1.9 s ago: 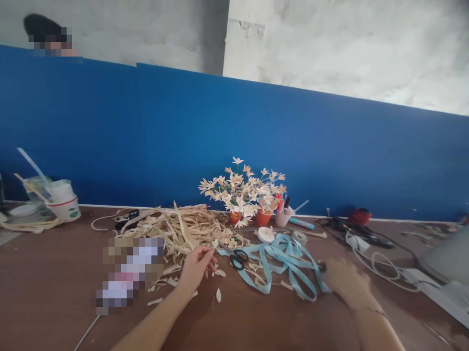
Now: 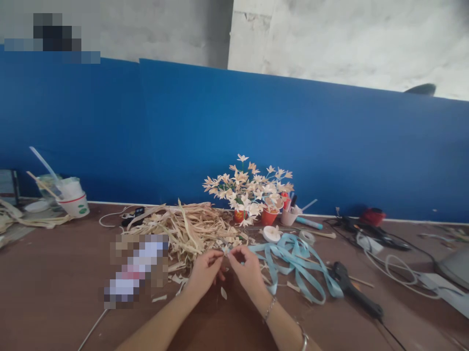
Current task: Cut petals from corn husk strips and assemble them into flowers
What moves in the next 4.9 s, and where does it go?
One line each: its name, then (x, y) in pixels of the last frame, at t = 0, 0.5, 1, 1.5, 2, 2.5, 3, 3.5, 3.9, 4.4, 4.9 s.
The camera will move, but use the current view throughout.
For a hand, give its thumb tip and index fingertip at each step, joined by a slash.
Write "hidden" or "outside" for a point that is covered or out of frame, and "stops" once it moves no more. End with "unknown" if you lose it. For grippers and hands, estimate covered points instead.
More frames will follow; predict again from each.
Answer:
left hand: (224, 258)/(225, 256) (224, 260)/(227, 258) (224, 261)/(227, 260) (224, 260)/(227, 260) (225, 260)/(225, 256) (223, 261)/(226, 259) (221, 262)/(226, 262) stops
right hand: (231, 255)/(230, 259) (230, 256)/(231, 260) (231, 258)/(230, 261) (232, 255)/(232, 255) (233, 252)/(231, 257) (231, 253)/(230, 258) (231, 252)/(229, 257) (231, 252)/(230, 257) (232, 252)/(231, 258) (232, 252)/(233, 258) (300, 245)/(294, 243)

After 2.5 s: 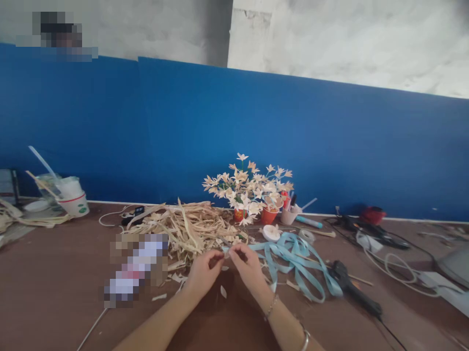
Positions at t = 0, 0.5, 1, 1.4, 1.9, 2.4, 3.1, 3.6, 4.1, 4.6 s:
black hot glue gun: (349, 285) (349, 285) (349, 285) (349, 285) (349, 285) hidden hidden (253, 265) (241, 267) (241, 268)
right hand: (231, 251)/(230, 256) (231, 251)/(229, 256) (231, 251)/(230, 256) (231, 251)/(231, 257) (232, 251)/(232, 257) (299, 244)/(294, 242) unknown

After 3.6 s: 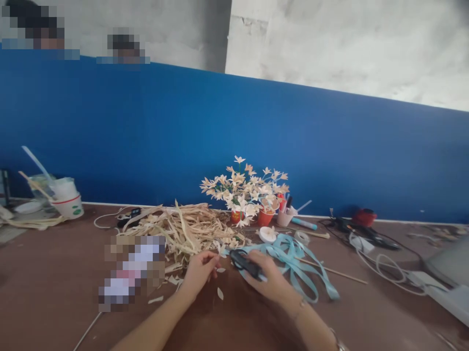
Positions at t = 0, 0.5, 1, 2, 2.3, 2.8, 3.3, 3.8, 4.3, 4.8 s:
black hot glue gun: (250, 266) (238, 269) (238, 269) (238, 270) (238, 268) (303, 256) (321, 269) (342, 284) stops
right hand: (247, 272)/(246, 270) (241, 278)/(241, 275) (241, 277)/(241, 276) (241, 277)/(242, 276) (243, 277)/(242, 275) (298, 268)/(295, 257) unknown

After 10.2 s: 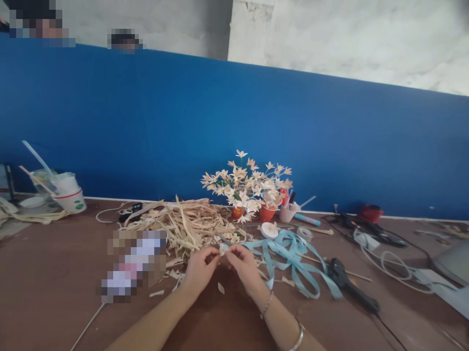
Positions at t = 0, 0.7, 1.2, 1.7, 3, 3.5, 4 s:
black hot glue gun: (346, 282) (346, 282) (346, 282) (346, 282) (339, 274) (356, 263) (244, 259)
small corn husk flower on a wire stem: (224, 250) (226, 253) (223, 265) (228, 264) (218, 242) stops
left hand: (219, 256)/(221, 259) (226, 260)/(221, 265) (227, 273)/(223, 277) (227, 271)/(224, 273) (223, 251)/(220, 255) stops
right hand: (225, 252)/(227, 258) (232, 249)/(230, 246) (229, 267)/(225, 268) (233, 250)/(227, 252) (341, 283)/(342, 279) (345, 266)/(348, 261) (245, 262)/(245, 262)

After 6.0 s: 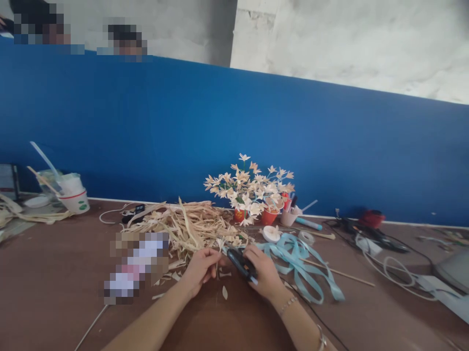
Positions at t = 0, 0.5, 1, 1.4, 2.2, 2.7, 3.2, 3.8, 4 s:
black hot glue gun: (243, 264) (319, 263) (335, 278) (351, 292) stops
pointed corn husk petal: (225, 292) (225, 292) (225, 292) (224, 292) (225, 255) hidden hidden hidden hidden
right hand: (247, 269)/(244, 265) (320, 278)/(317, 265) (321, 274)/(322, 273) (230, 294)/(224, 288) (229, 255)/(224, 257) (230, 256)/(223, 257) (230, 259)/(223, 258) (230, 254)/(234, 262) (229, 256)/(233, 263)

